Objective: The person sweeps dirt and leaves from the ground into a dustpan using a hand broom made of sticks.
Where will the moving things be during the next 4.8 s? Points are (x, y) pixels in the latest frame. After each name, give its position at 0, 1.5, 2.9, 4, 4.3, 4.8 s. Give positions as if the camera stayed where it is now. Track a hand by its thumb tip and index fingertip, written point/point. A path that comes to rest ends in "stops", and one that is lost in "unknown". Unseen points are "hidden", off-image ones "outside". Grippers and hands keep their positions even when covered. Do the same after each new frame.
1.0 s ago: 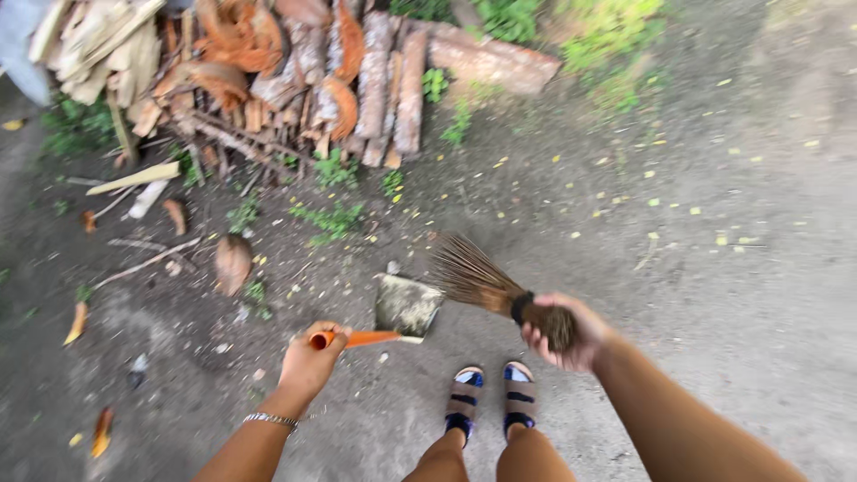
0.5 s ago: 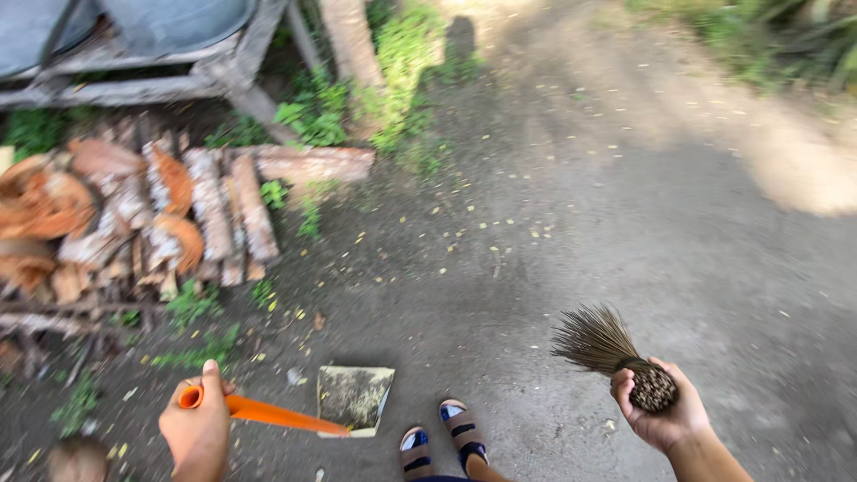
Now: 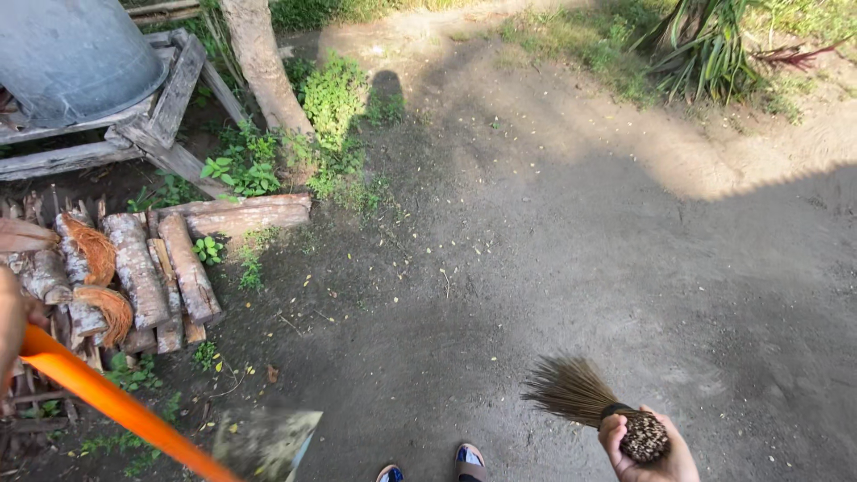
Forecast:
stick hand broom: (599, 406) (587, 269) (610, 141) (490, 207) (506, 184) (517, 160)
dustpan with long orange handle: (241, 449) (434, 334) (501, 167) (472, 247) (454, 252) (423, 209)
left hand: (37, 301)/(40, 336) (395, 213)/(384, 226) (440, 114)/(438, 132) (428, 260)/(437, 273) (408, 269)/(417, 279) (404, 243)/(416, 254)
right hand: (642, 405)/(615, 409) (613, 249)/(605, 259) (634, 128)/(624, 132) (478, 200)/(481, 210) (533, 163)/(526, 182) (516, 143)/(508, 151)

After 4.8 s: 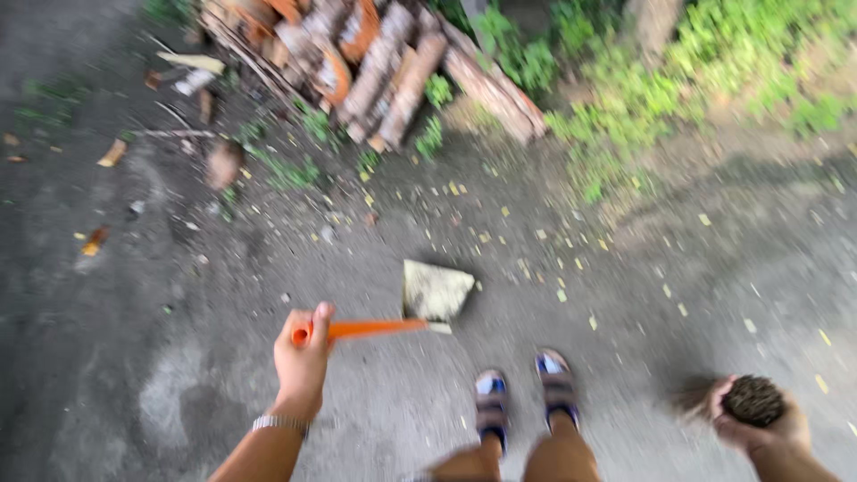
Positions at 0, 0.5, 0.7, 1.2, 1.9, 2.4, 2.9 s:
stick hand broom: (734, 400) (546, 267) (691, 321) (754, 302) (541, 212) (411, 185) (508, 155)
dustpan with long orange handle: (423, 303) (428, 320) (427, 317) (394, 287) (359, 204) (309, 226) (301, 236)
left hand: (326, 309)/(327, 328) (320, 325)/(325, 338) (300, 324)/(302, 334) (269, 288)/(271, 299) (310, 199)/(303, 215) (254, 205)/(251, 222) (271, 212)/(267, 230)
right hand: (775, 388)/(747, 377) (606, 282)/(579, 291) (738, 346)/(701, 350) (768, 281)/(742, 281) (575, 218)/(557, 232) (405, 171)/(401, 180) (537, 171)/(531, 161)

